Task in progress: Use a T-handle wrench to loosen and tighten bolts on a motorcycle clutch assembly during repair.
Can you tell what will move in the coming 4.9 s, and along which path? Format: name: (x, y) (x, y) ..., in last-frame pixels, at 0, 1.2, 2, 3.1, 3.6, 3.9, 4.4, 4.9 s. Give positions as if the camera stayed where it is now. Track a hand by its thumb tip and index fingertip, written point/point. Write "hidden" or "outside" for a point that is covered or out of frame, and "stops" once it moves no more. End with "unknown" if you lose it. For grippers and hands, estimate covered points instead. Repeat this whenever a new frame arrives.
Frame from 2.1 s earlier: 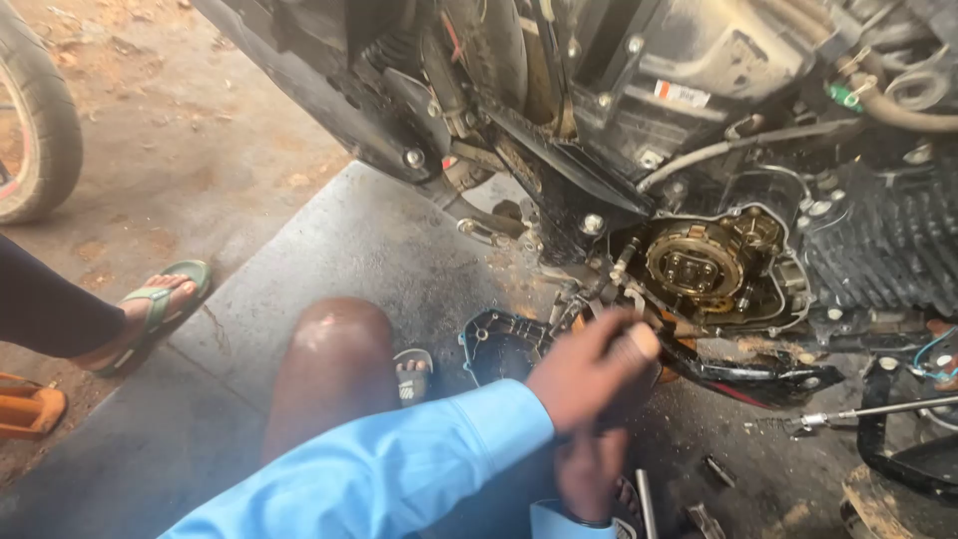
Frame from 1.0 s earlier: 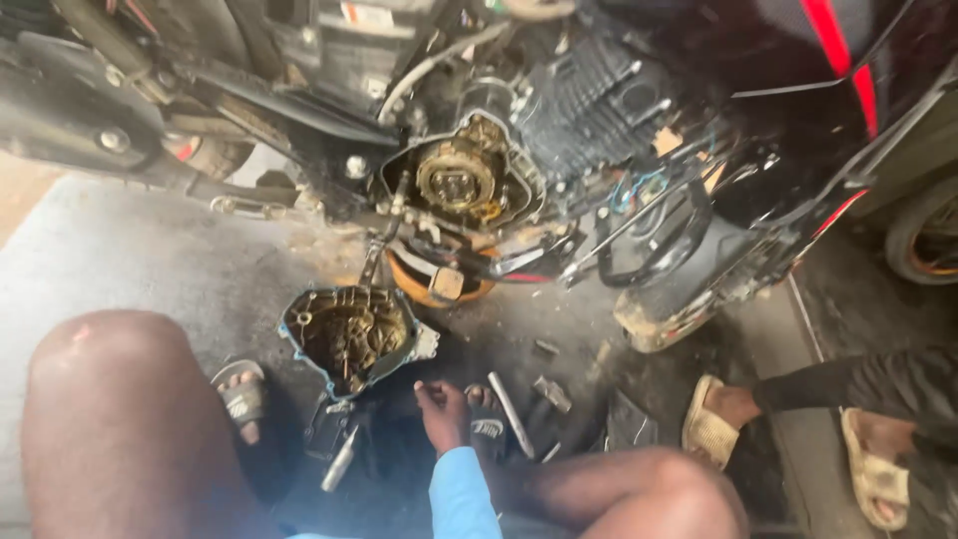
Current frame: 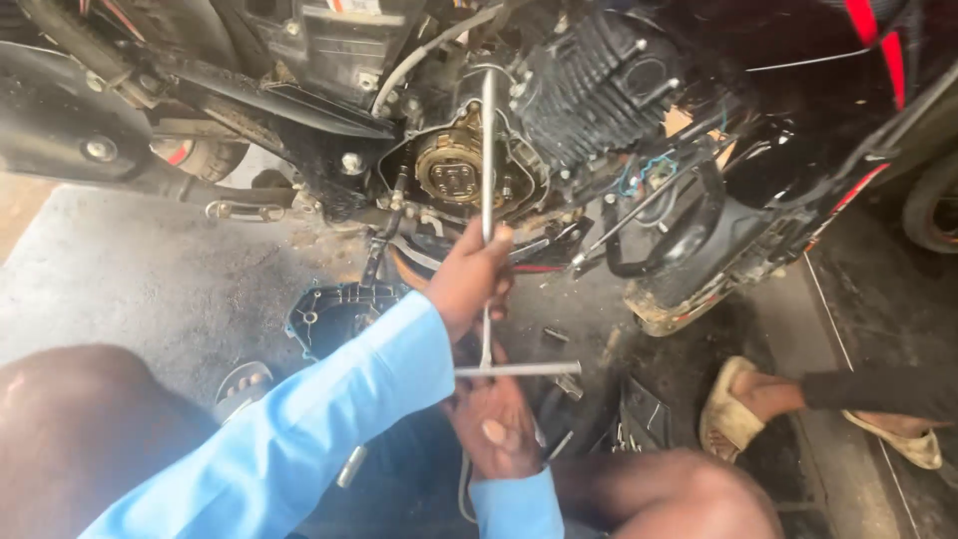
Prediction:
silver T-handle socket wrench: (488, 247) (446, 299) (430, 305) (453, 282) (410, 285) (442, 295) (426, 298) (410, 286)
left hand: (504, 237)/(510, 239) (413, 315)/(409, 291) (445, 418)/(426, 360) (462, 388)/(458, 369) (393, 327)/(434, 343) (461, 425)/(474, 341) (421, 307)/(433, 296) (441, 302)/(435, 301)
right hand: (502, 423)/(475, 321) (459, 382)/(443, 348) (457, 376)/(445, 342) (588, 456)/(540, 418) (466, 408)/(457, 399) (468, 403)/(443, 397) (415, 394)/(449, 349) (421, 357)/(416, 365)

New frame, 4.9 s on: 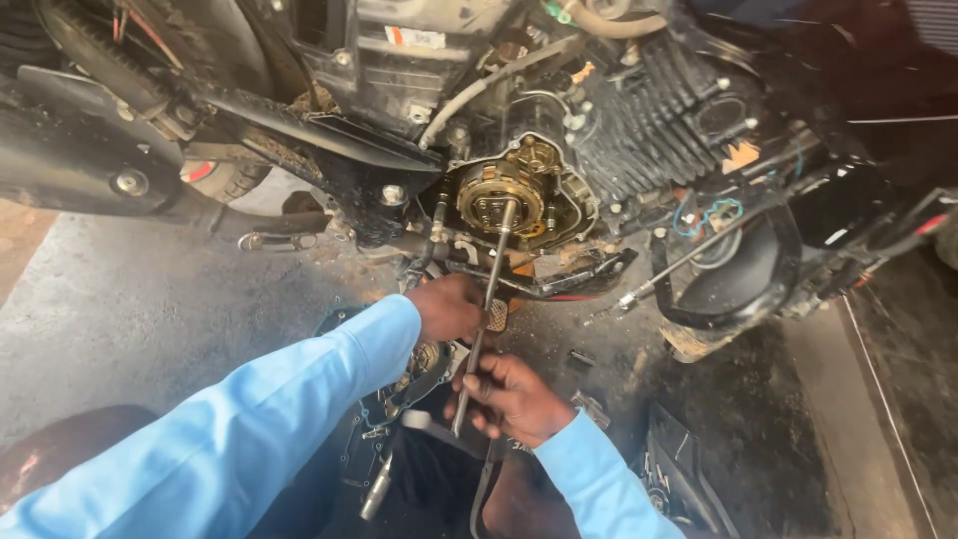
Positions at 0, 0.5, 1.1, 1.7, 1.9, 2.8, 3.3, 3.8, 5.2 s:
silver T-handle socket wrench: (484, 317) (489, 328) (473, 333) (472, 330) (482, 326) (489, 303) (472, 292) (488, 316) (469, 336)
left hand: (490, 319)/(480, 316) (495, 329)/(493, 332) (476, 331)/(470, 340) (477, 321)/(467, 313) (483, 313)/(469, 310) (475, 426)/(495, 388) (499, 369)/(488, 359) (509, 434)/(498, 344) (476, 332)/(467, 336)
right hand: (469, 380)/(460, 387) (480, 402)/(458, 367) (478, 396)/(456, 365) (532, 433)/(453, 397) (532, 430)/(457, 394) (563, 474)/(508, 430) (569, 426)/(525, 404) (495, 430)/(466, 426) (456, 386)/(446, 389)

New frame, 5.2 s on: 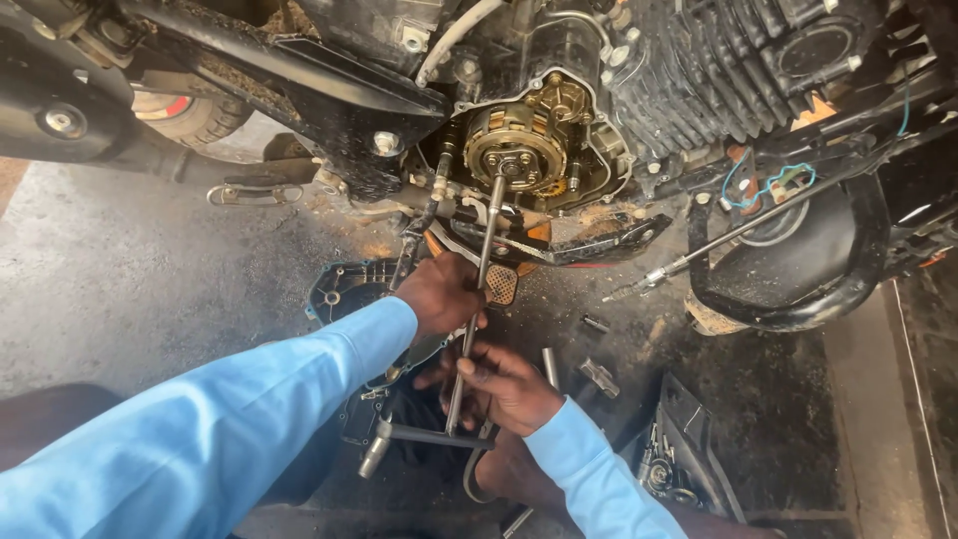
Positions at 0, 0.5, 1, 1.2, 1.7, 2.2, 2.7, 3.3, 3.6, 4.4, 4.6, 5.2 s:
silver T-handle socket wrench: (476, 304) (468, 302) (473, 301) (451, 305) (464, 307) (480, 309) (486, 292) (472, 285) (463, 278) (484, 298) (414, 278) (469, 283)
left hand: (485, 299)/(474, 301) (482, 292)/(466, 295) (480, 299)/(470, 296) (467, 291)/(457, 273) (484, 278)/(476, 271) (493, 273)/(491, 262) (495, 252)/(487, 233) (439, 344)/(449, 260) (428, 460)/(437, 344) (503, 407)/(502, 385) (503, 387)/(507, 374) (465, 379)/(422, 359)
right hand: (460, 362)/(449, 362) (450, 374)/(438, 363) (457, 415)/(438, 400) (451, 413)/(431, 370) (441, 400)/(446, 360) (495, 415)/(446, 354) (474, 389)/(456, 341) (470, 358)/(442, 335) (458, 332)/(444, 303) outside/(628, 396) outside/(99, 485) (474, 325)/(457, 318)

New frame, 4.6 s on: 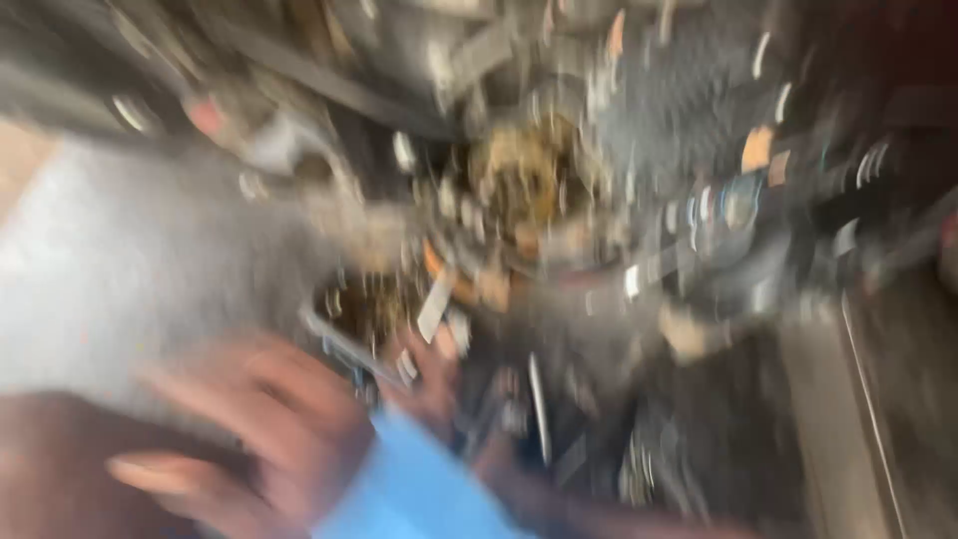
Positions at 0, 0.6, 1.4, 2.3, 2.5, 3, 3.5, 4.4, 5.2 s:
silver T-handle socket wrench: (446, 284) (494, 288) (493, 278) (486, 286) (484, 282) (485, 282) (491, 286) (543, 312) (533, 304)
left hand: (514, 382)/(517, 373) (489, 358)/(450, 348) (471, 381)/(463, 380) (475, 387)/(454, 391) (432, 385)/(466, 404) (425, 382)/(449, 415) (460, 381)/(448, 398) (544, 443)/(538, 396) (538, 430)/(532, 411)
right hand: (221, 429)/(243, 373) (494, 325)/(479, 321) (490, 309)/(471, 301) (476, 306)/(453, 308) (485, 306)/(463, 293) (486, 309)/(462, 290) (483, 315)/(462, 297) (543, 331)/(518, 300) (502, 403)/(536, 334)

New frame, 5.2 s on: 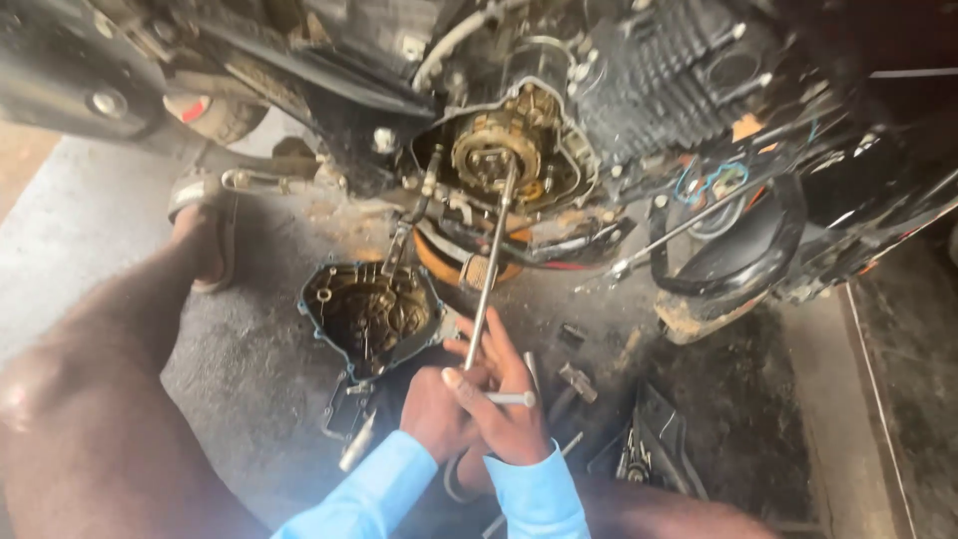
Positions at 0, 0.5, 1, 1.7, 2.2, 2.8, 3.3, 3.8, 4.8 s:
left hand: (497, 408)/(491, 389) (533, 388)/(514, 390) (459, 349)/(466, 312) (454, 416)/(471, 384) (473, 365)/(454, 376) (435, 367)/(423, 375) (448, 381)/(435, 378) (399, 382)/(438, 409) (470, 385)/(433, 378)
right hand: (456, 381)/(494, 311) (642, 430)/(597, 376) (524, 334)/(520, 314) (476, 316)/(470, 337) (460, 308)/(452, 322) (471, 301)/(457, 290) (469, 298)/(447, 285) (462, 309)/(442, 302) (464, 313)/(440, 304)

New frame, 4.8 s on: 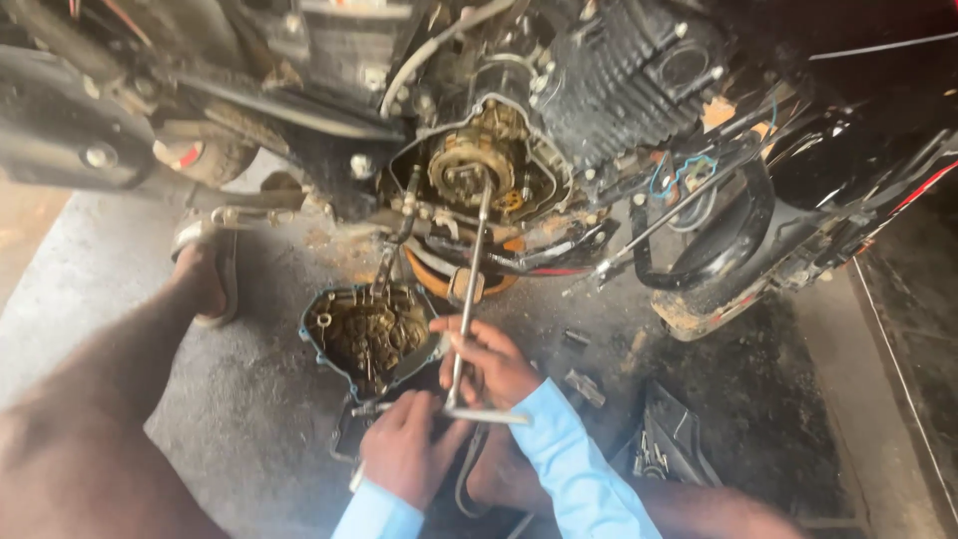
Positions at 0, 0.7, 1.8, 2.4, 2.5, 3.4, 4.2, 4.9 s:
silver T-handle socket wrench: (470, 295) (475, 295) (490, 298) (485, 301) (486, 302) (481, 315) (442, 303) (435, 308)
left hand: (468, 413)/(432, 409) (483, 297)/(478, 299) (495, 284)/(497, 276) (490, 293)/(495, 292) (493, 293)/(502, 286) (491, 294)/(485, 279) (454, 272)/(455, 272) (445, 282)/(456, 262)
right hand: (458, 341)/(435, 334) (457, 346)/(453, 346) (484, 374)/(469, 349) (481, 360)/(470, 363) (480, 363)/(477, 367) (473, 364)/(464, 363) (437, 347)/(418, 334) (396, 406)/(443, 316)

